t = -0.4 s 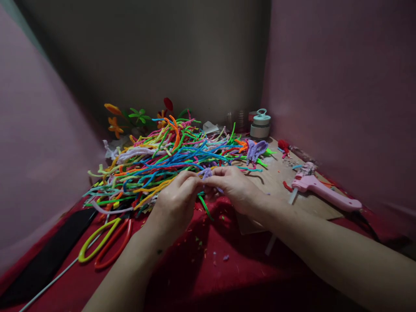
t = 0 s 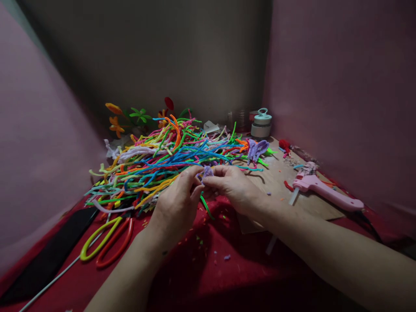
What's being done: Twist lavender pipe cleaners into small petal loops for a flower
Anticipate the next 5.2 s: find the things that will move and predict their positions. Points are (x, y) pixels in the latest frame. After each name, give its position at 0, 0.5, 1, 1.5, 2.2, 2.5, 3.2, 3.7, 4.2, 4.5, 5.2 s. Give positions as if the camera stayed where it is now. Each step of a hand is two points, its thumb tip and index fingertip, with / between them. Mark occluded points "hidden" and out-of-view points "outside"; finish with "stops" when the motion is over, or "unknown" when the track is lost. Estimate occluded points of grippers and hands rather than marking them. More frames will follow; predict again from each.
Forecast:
lavender pipe cleaner petal: (205, 174) (208, 172) (206, 174) (205, 175) (205, 175) (206, 176) (203, 174) (203, 180) (195, 171) (190, 168) (197, 172)
left hand: (202, 188)/(203, 170) (201, 191)/(210, 172) (192, 178)/(188, 163) (203, 186)/(199, 194) (198, 198)/(193, 208) (199, 205)/(192, 213) (200, 179)/(199, 189) (205, 187)/(200, 197) (193, 180)/(190, 185) (190, 179)/(190, 182) (199, 185)/(196, 187)
right hand: (203, 182)/(206, 182) (203, 182)/(205, 180) (204, 179)/(202, 178) (208, 183)/(208, 182) (205, 178)/(209, 178) (206, 180)/(209, 179) (201, 178)/(199, 180) (201, 174)/(205, 184) (195, 188)/(202, 191) (196, 186)/(196, 191) (197, 180)/(202, 183)

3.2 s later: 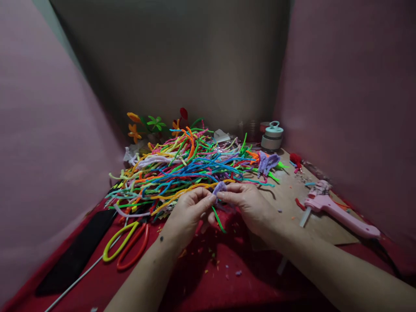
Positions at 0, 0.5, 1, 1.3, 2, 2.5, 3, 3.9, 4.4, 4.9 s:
lavender pipe cleaner petal: (219, 190) (220, 196) (212, 186) (208, 183) (215, 187) (212, 188) (212, 189) (222, 195) (222, 192) (219, 191)
left hand: (217, 194)/(215, 203) (221, 203)/(216, 212) (210, 195)/(207, 199) (208, 194)/(206, 196) (216, 201)/(213, 201) (212, 198)/(210, 199) (215, 199)/(213, 196) (221, 209)/(219, 213) (221, 200)/(221, 205) (214, 197)/(213, 203)
right hand: (218, 195)/(216, 195) (218, 190)/(222, 200) (213, 204)/(218, 207) (215, 203)/(213, 207) (215, 197)/(219, 199) (216, 192)/(215, 198) (219, 189)/(219, 197) (222, 185)/(224, 195) (222, 184)/(223, 191) (217, 194)/(219, 199)

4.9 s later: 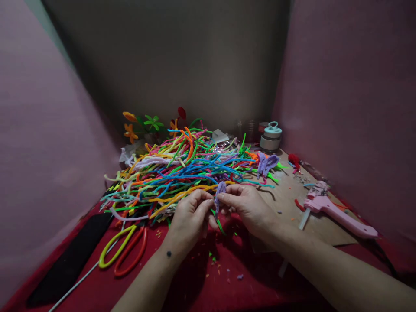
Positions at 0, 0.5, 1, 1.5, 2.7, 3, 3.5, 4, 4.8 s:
left hand: (215, 200)/(214, 206) (218, 202)/(218, 207) (216, 205)/(219, 204) (218, 210)/(223, 205) (215, 208)/(221, 204) (215, 208)/(219, 203) (214, 207)/(219, 203) (216, 202)/(218, 206) (214, 200)/(214, 203)
right hand: (219, 197)/(220, 201) (218, 200)/(218, 201) (220, 203)/(221, 202) (224, 204)/(224, 202) (219, 203)/(219, 200) (220, 204)/(220, 202) (220, 203)/(221, 202) (220, 206)/(222, 206) (216, 200)/(217, 199)

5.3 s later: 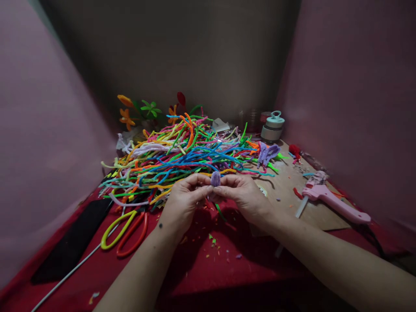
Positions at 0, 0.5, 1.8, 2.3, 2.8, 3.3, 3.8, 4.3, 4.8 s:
lavender pipe cleaner petal: (216, 180) (213, 187) (218, 186) (221, 180) (227, 174) (229, 173) stops
left hand: (214, 187)/(213, 187) (213, 186)/(216, 181) (209, 178)/(210, 184) (214, 183)/(210, 195) (229, 193)/(224, 198) (232, 193)/(227, 199) (226, 192)/(229, 201) (235, 198)/(232, 201) (226, 195)/(229, 198)
right hand: (214, 189)/(214, 191) (214, 198)/(218, 206) (214, 192)/(224, 199) (216, 183)/(222, 190) (224, 175)/(223, 179) (223, 173)/(226, 179) (227, 170)/(230, 177) stops

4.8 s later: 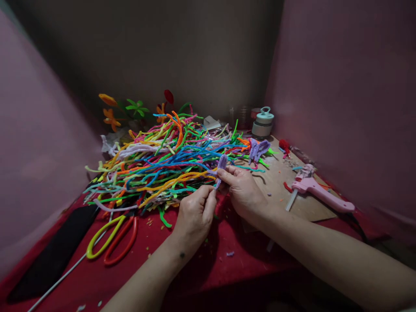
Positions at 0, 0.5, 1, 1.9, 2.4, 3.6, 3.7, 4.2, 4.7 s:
lavender pipe cleaner petal: (220, 171) (213, 178) (207, 177) (203, 184) (213, 175) (211, 180) stops
left hand: (216, 194)/(220, 197) (210, 183)/(205, 181) (208, 184)/(207, 188) (204, 181)/(207, 182) (211, 187)/(211, 192) (202, 183)/(206, 187) (205, 187)/(206, 194) (207, 192)/(206, 198) (199, 181)/(205, 185)
right hand: (217, 170)/(220, 177) (210, 179)/(213, 185) (211, 179)/(209, 185) (204, 191)/(211, 197) (211, 184)/(211, 183) (211, 183)/(208, 184) (210, 186)/(207, 186) (210, 187)/(212, 189) (212, 182)/(213, 184)

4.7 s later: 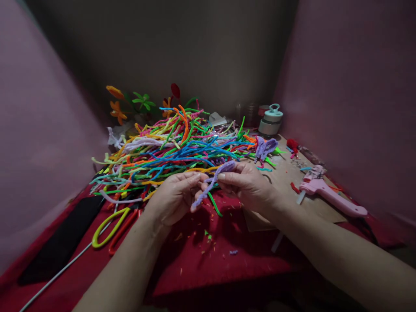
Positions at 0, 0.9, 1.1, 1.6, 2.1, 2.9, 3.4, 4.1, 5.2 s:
lavender pipe cleaner petal: (216, 177) (216, 174) (218, 173) (217, 175) (219, 173) (210, 179) (213, 173) (263, 132) (262, 136)
left hand: (205, 177)/(210, 181) (209, 180)/(217, 192) (211, 183)/(217, 195) (213, 188)/(217, 180) (214, 189)/(211, 198) (212, 181)/(214, 181) (214, 178)/(215, 177) (259, 140)/(259, 140) (261, 143)/(256, 143)
right hand: (218, 178)/(219, 180) (217, 178)/(216, 180) (216, 180)/(214, 181) (219, 178)/(224, 181) (219, 180)/(216, 180) (211, 190)/(217, 195) (211, 183)/(216, 189) (220, 169)/(221, 172) (224, 177)/(226, 173)

